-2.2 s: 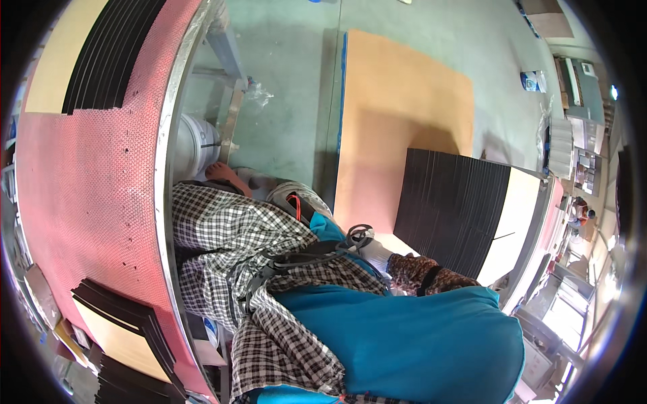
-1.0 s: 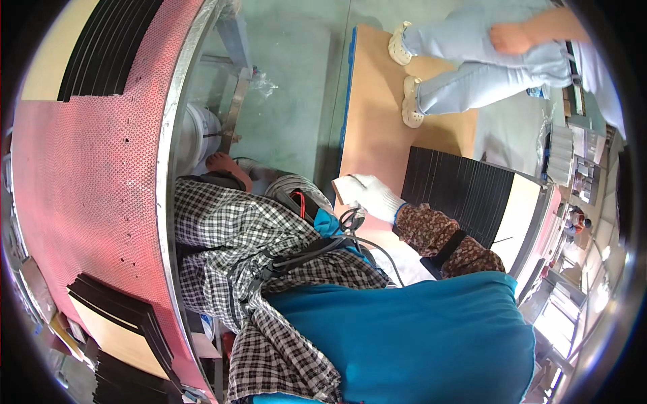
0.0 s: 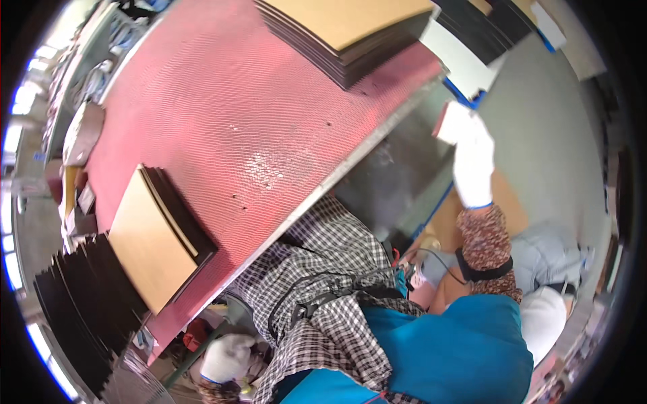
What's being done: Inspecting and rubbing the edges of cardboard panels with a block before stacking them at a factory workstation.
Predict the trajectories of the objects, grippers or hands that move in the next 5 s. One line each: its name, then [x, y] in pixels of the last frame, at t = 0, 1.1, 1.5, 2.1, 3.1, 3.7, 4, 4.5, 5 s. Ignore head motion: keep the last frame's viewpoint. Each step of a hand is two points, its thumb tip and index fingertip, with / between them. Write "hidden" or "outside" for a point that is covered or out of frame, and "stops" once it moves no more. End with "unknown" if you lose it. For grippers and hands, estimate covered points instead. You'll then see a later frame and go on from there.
small sanding block: [446, 121] [404, 14] [379, 59] [330, 109] [303, 119] [283, 91] [328, 145] [285, 123] [254, 96]
small stack of cardboard panels: hidden [327, 8] [279, 73] [245, 142] [238, 148] stops
brown cardboard panel: [344, 16] [324, 1] [276, 68] [243, 139] [232, 149] stops
left hand: [244, 349]/[248, 346] [307, 33]/[306, 42] [270, 129]/[254, 113] [238, 197]/[215, 190] [245, 200]/[208, 177] [247, 191]/[212, 171] unknown
right hand: [454, 123]/[450, 104] [409, 4]/[401, 10] [389, 48]/[381, 47] [326, 95]/[323, 103] [296, 118]/[315, 116] [280, 95]/[296, 91] [323, 146]/[342, 143] [281, 127]/[293, 119] [257, 99]/[270, 93]

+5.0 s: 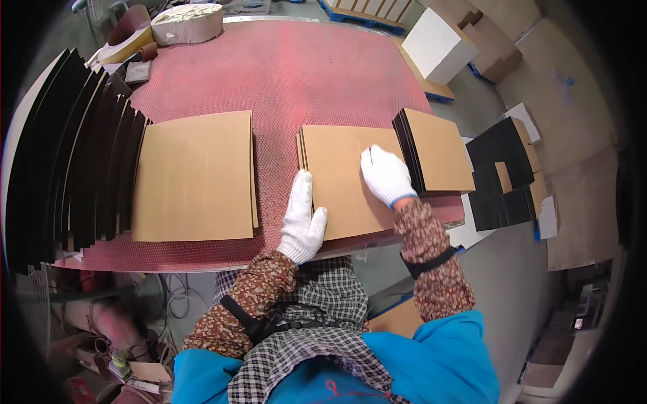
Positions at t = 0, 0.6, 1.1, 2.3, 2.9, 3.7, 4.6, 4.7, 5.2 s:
small sanding block: [366, 155] [368, 219] [355, 138] [411, 223] [306, 224] [253, 228] [387, 214] [386, 203] [376, 150]
brown cardboard panel: [350, 181] [350, 181] [350, 181] [360, 179] [215, 181] [197, 169] stops
left hand: [323, 211]/[307, 176] [327, 210]/[310, 174] [328, 213]/[312, 176] [328, 206]/[305, 182] [212, 220]/[200, 208] [185, 211]/[184, 203] [316, 214]/[301, 181] stops
right hand: [369, 159]/[375, 162] [364, 222]/[373, 222] [352, 136]/[360, 143] [418, 216]/[415, 220] [306, 216]/[305, 206] [256, 220]/[251, 212] [386, 211]/[393, 217] [385, 201]/[392, 207] [376, 152]/[382, 156]

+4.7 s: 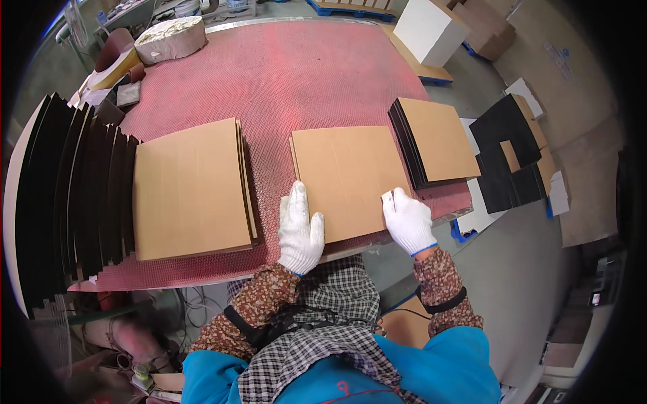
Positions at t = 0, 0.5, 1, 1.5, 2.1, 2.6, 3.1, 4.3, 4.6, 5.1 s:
small sanding block: [387, 198] [373, 145] [381, 219] [360, 138] [366, 222] [344, 139] [365, 219] [404, 205] [389, 223] [263, 242]
brown cardboard panel: [348, 181] [348, 181] [348, 181] [348, 181] [348, 181] [348, 181] [348, 181] [351, 177] [335, 176] [190, 188]
left hand: [318, 218]/[300, 186] [319, 218]/[301, 186] [319, 216]/[302, 184] [320, 217]/[304, 184] [323, 214]/[304, 185] [323, 217]/[305, 185] [322, 217]/[304, 186] [316, 213]/[294, 187] [299, 207]/[272, 174] [195, 241]/[179, 225]
right hand: [386, 196]/[394, 201] [372, 147]/[380, 150] [379, 220]/[389, 223] [357, 140]/[365, 142] [365, 220]/[376, 225] [344, 140]/[354, 146] [362, 220]/[370, 219] [406, 202]/[409, 210] [395, 214]/[387, 217] [260, 233]/[263, 228]

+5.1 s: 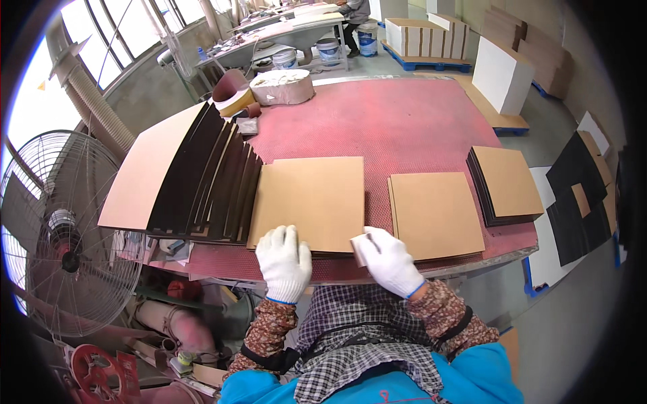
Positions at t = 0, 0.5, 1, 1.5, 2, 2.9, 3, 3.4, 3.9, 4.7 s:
small sanding block: [360, 249] [444, 241] [464, 242] [451, 185] [456, 252] [453, 237] [450, 247] [437, 220] [432, 216] [461, 249]
left hand: [302, 244]/[293, 229] [377, 273]/[384, 257] [407, 246]/[399, 218] [406, 246]/[399, 219] [408, 244]/[399, 218] [411, 243]/[400, 217] [411, 243]/[400, 217] [412, 245]/[401, 219] [408, 244]/[399, 219] [383, 241]/[372, 221]
right hand: [360, 240]/[362, 240] [445, 249]/[445, 239] [463, 242]/[469, 246] [451, 187]/[458, 190] [456, 249]/[464, 255] [453, 233]/[461, 239] [447, 249]/[456, 251] [436, 218]/[444, 224] [432, 216]/[439, 221] [464, 247]/[463, 255]

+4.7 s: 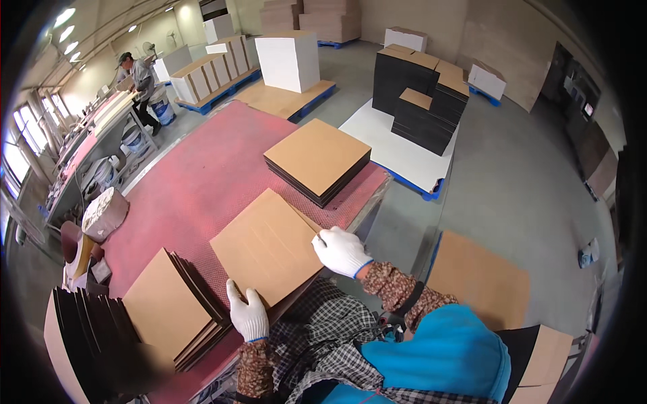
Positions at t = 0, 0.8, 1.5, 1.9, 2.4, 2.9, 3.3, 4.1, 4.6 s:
small sanding block: [317, 241] [217, 309] [317, 241] [297, 224] [293, 221] [301, 246] [262, 211] [272, 239] [274, 238]
brown cardboard panel: [268, 245] [168, 304] stops
left hand: [248, 290]/[228, 280] [192, 335]/[172, 333] [272, 278]/[247, 266] [274, 282]/[247, 269] [273, 281]/[245, 268] stops
right hand: [317, 238]/[325, 242] [209, 304]/[216, 302] [315, 243]/[324, 239] [295, 224]/[305, 223] [291, 220]/[301, 219] [299, 248]/[310, 245] [258, 211]/[268, 210] [269, 239]/[282, 237] [272, 243]/[282, 238]

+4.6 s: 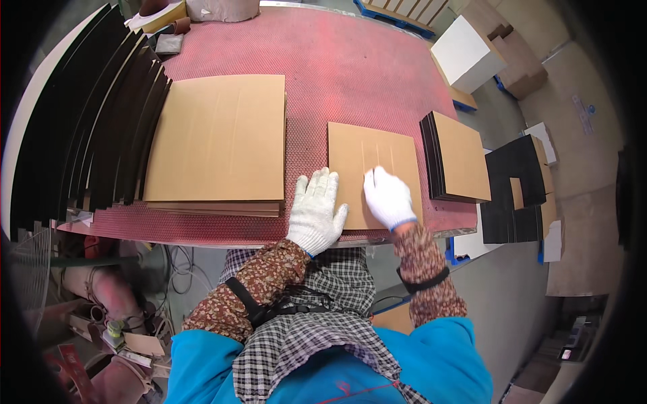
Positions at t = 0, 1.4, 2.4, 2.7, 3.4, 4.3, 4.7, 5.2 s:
small sanding block: [369, 176] [337, 206] [396, 220] [395, 214] [393, 183] [378, 149] [377, 224] [368, 152]
brown cardboard panel: [373, 176] [262, 151] [217, 146] stops
left hand: [342, 207]/[330, 174] [213, 197]/[202, 174] [340, 206]/[330, 175] [339, 211]/[330, 178] [340, 211]/[331, 178] [342, 211]/[333, 177] stops
right hand: [365, 179]/[372, 182] [346, 192]/[338, 187] [396, 219]/[402, 226] [396, 212]/[401, 220] [394, 182]/[397, 190] [379, 148]/[384, 155] [376, 224]/[385, 231] [368, 150]/[374, 157]

